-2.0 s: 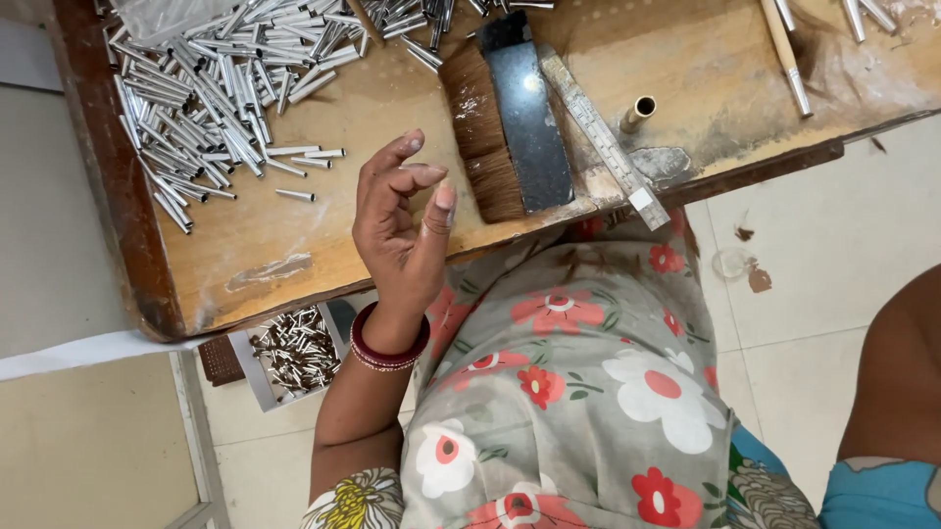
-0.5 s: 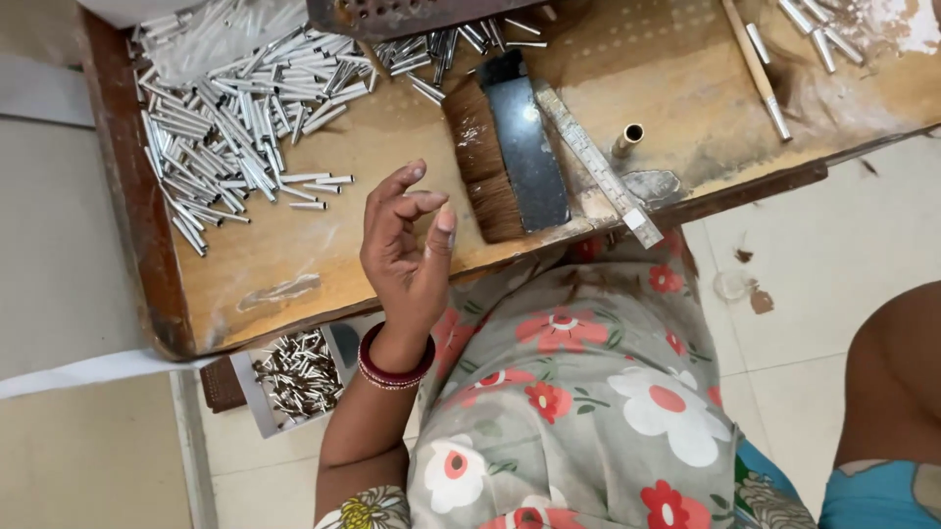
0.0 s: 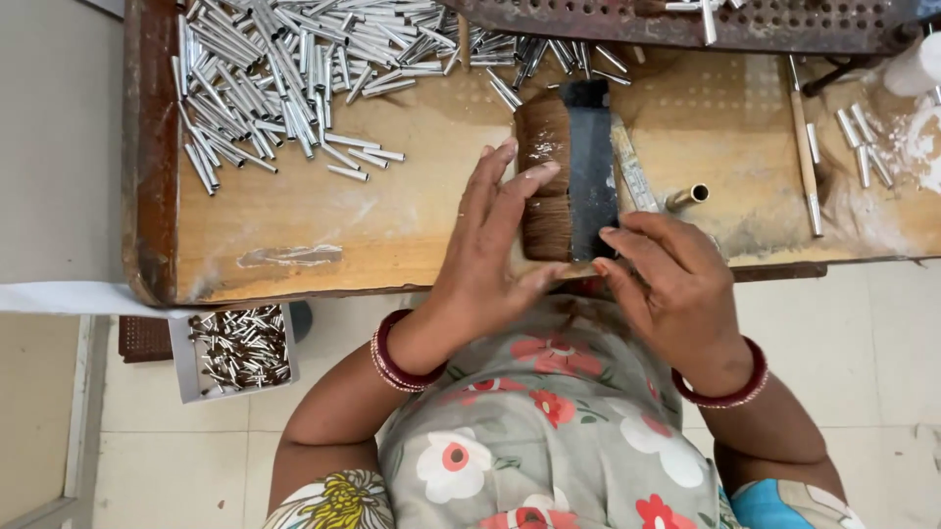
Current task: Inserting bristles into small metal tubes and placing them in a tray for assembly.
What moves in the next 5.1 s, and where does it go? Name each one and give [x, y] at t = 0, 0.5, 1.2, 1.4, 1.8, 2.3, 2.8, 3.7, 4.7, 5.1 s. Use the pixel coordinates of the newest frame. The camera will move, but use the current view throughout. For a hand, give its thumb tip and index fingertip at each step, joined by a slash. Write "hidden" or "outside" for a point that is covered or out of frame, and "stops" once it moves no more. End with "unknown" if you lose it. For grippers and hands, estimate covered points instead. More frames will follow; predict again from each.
brass cylinder: [688, 198] [688, 198] [688, 198] [688, 198] [688, 198] hidden hidden [695, 175] [686, 166] [684, 159]
tuft of brown bristles: hidden hidden [566, 228] [584, 250] [613, 259] [709, 167] [712, 171] hidden [709, 149] [716, 152]
left hand: [559, 267]/[550, 176] [498, 228]/[453, 168] [532, 248]/[527, 234] [545, 257]/[532, 227] [609, 269]/[601, 276] [678, 195]/[703, 96] [662, 195]/[717, 104] [480, 150]/[472, 145] [487, 154]/[475, 146] [516, 173]/[502, 158]

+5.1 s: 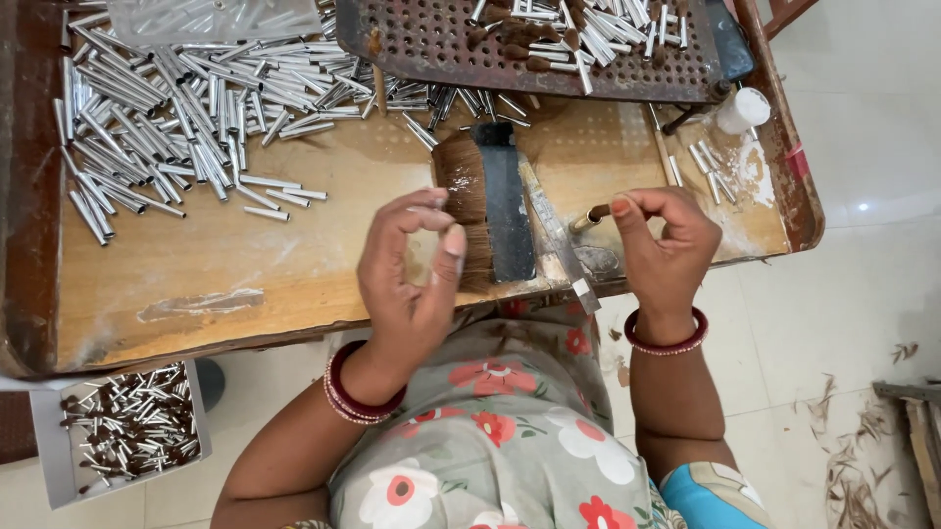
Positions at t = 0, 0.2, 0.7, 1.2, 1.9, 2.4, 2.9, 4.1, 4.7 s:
tuft of brown bristles: [603, 210] [602, 257] [587, 294] [583, 292] [593, 280] [577, 293] [566, 294] [533, 300] [558, 259]
small silver metal tube: hidden hidden hidden hidden [473, 179] [558, 296] [552, 293] [546, 299] [540, 252]
left hand: [453, 230]/[440, 218] [536, 264]/[529, 233] [563, 281]/[556, 294] [475, 226]/[471, 216] [416, 199]/[440, 163] [549, 326]/[556, 316] [516, 299]/[531, 280] [529, 308]/[527, 292] [462, 243]/[467, 217]
right hand: [600, 211]/[607, 211] [637, 253]/[627, 246] [594, 314]/[591, 277] [589, 286]/[595, 273] [612, 280]/[618, 262] [594, 286]/[592, 274] [584, 293]/[579, 282] [559, 373]/[564, 266] [574, 268]/[578, 255]

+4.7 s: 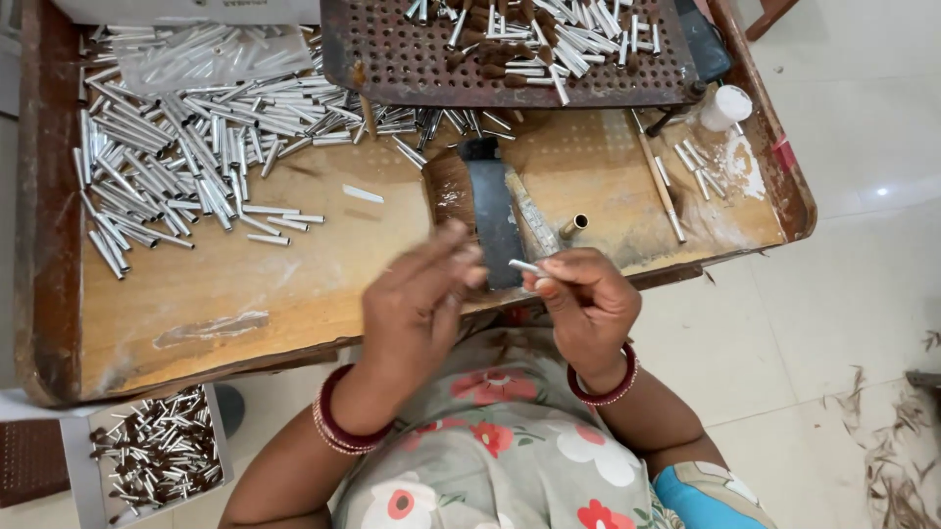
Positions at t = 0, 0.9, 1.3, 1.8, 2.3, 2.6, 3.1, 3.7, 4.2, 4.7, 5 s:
wooden stick with metal tip: [657, 176] [584, 236] [517, 284] [595, 176] [609, 186] stops
tuft of brown bristles: [541, 272] [426, 238] [427, 245] [484, 283] [518, 306] [508, 312] [505, 310] [585, 294] [591, 301] [569, 304] [553, 303]
small silver metal tube: [523, 266] [436, 244] [440, 250] [496, 289] [534, 319] [525, 328] [526, 328] [587, 313] [602, 316] [577, 324] [557, 316]
small silver metal tube: [363, 194] [351, 161] stops
left hand: [446, 262]/[448, 237] [443, 259]/[441, 253] [446, 261]/[445, 255] [494, 290]/[486, 281] [508, 312]/[512, 298] [502, 313]/[506, 308] [489, 301]/[496, 311] [547, 337]/[545, 317] [552, 360]/[551, 325] [569, 332]/[568, 324] [547, 324]/[540, 320]
right hand: [556, 280]/[561, 267] [612, 242]/[620, 236] [545, 296]/[551, 287] [587, 255]/[597, 233] [536, 334]/[545, 311] [531, 340]/[541, 320] [528, 344]/[540, 328] [581, 334]/[599, 320] [615, 322]/[612, 316] [594, 330]/[614, 322] [547, 341]/[554, 315]

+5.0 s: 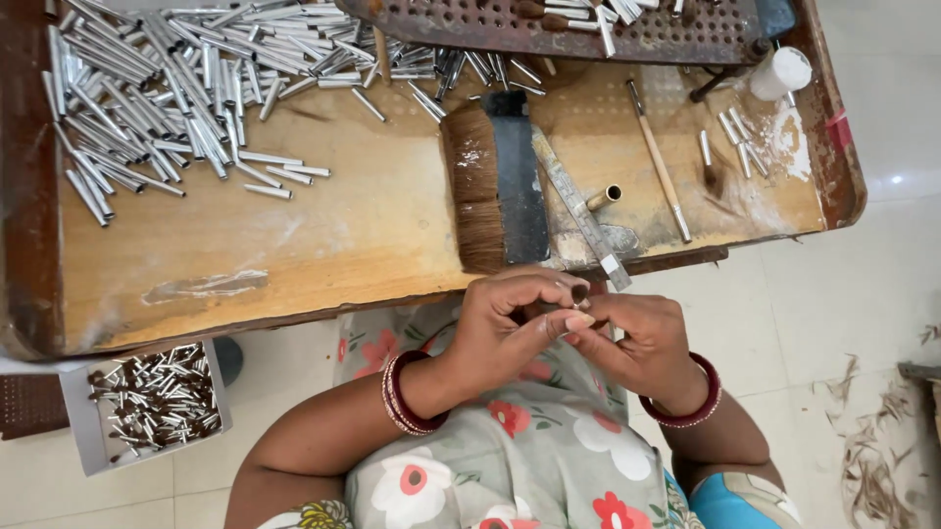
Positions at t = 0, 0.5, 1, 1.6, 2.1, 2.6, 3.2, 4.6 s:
brass cylinder: [604, 197] [604, 197] [604, 197] [604, 197] [604, 197] [604, 197] hidden [626, 210]
tuft of brown bristles: hidden hidden hidden [478, 248] [520, 266] [550, 285] [633, 201] hidden
left hand: [572, 316]/[565, 311] [484, 270]/[452, 192] [450, 277]/[426, 190] [474, 274]/[464, 238] [480, 279]/[468, 254] [549, 293]/[542, 297] [608, 222]/[635, 150] [445, 208]/[430, 213]
right hand: [567, 331]/[578, 305] [604, 125]/[630, 87] [520, 274]/[532, 256] [486, 249]/[495, 242] [542, 267]/[555, 253] [548, 305]/[559, 278] [638, 195]/[639, 198] [591, 217]/[617, 205]

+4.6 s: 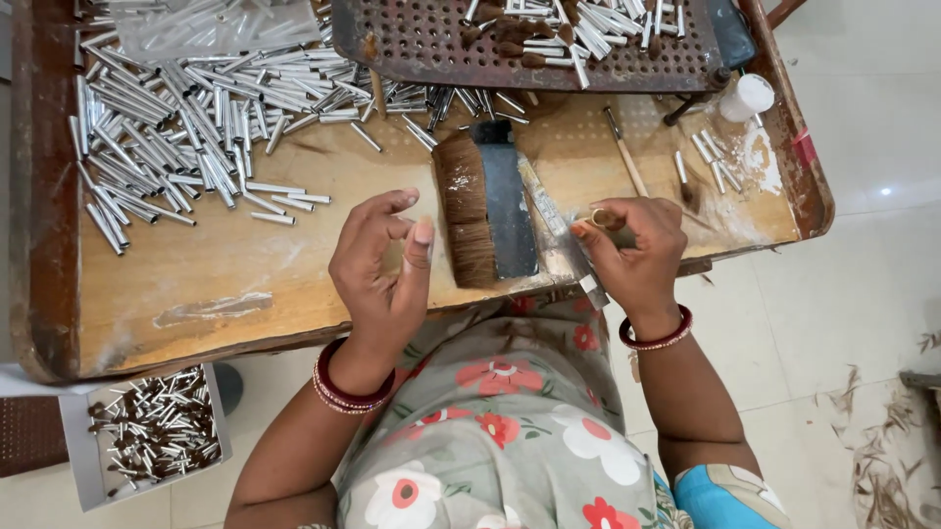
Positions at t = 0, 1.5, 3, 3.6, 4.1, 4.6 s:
brass cylinder: [598, 220] [577, 212] stops
small silver metal tube: [366, 137] [366, 137] hidden [564, 306] [555, 295] [553, 304]
tuft of brown bristles: hidden [597, 257] [602, 270] [579, 294] [575, 296] [569, 304]
left hand: [426, 223]/[412, 229] [533, 262]/[526, 227] [350, 140]/[359, 124] [552, 324]/[564, 314] [530, 298]/[537, 283] [528, 304]/[536, 290]
right hand: [568, 228]/[592, 216] [633, 251]/[623, 244] [613, 275]/[622, 257] [598, 286]/[597, 273] [596, 298]/[590, 286] [562, 313]/[573, 290]

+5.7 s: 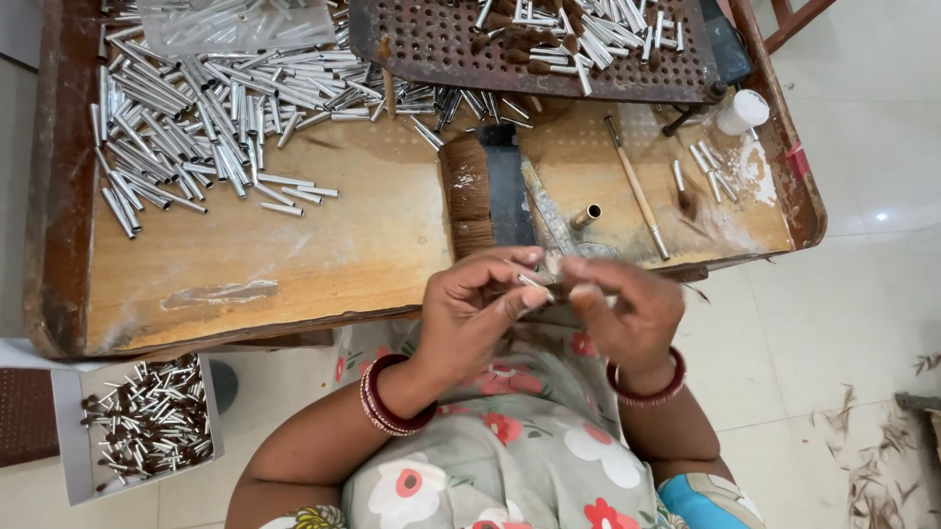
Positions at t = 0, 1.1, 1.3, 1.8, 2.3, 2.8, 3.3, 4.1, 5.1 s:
wooden stick with metal tip: [637, 187] [604, 259] [605, 193] [652, 176] stops
small silver metal tube: [535, 285] [476, 250] [515, 280] [557, 319] [548, 325] [574, 327] [618, 318] hidden hidden
tuft of brown bristles: [523, 276] [464, 244] [504, 272] [542, 306] [530, 307] [558, 307] [608, 298] hidden hidden
left hand: [536, 301]/[537, 285] [492, 260]/[486, 263] [522, 284]/[511, 281] [530, 304]/[535, 296] [518, 293]/[523, 300] [566, 333]/[567, 329] [560, 360]/[560, 333] [509, 295]/[507, 280] [471, 296]/[461, 255]
right hand: [584, 277]/[590, 258] [601, 272]/[614, 266] [604, 262]/[611, 242] [557, 331]/[567, 309] [550, 341]/[563, 325] [562, 352]/[577, 341] [635, 328]/[633, 316] [665, 123]/[666, 103] [488, 275]/[493, 270]

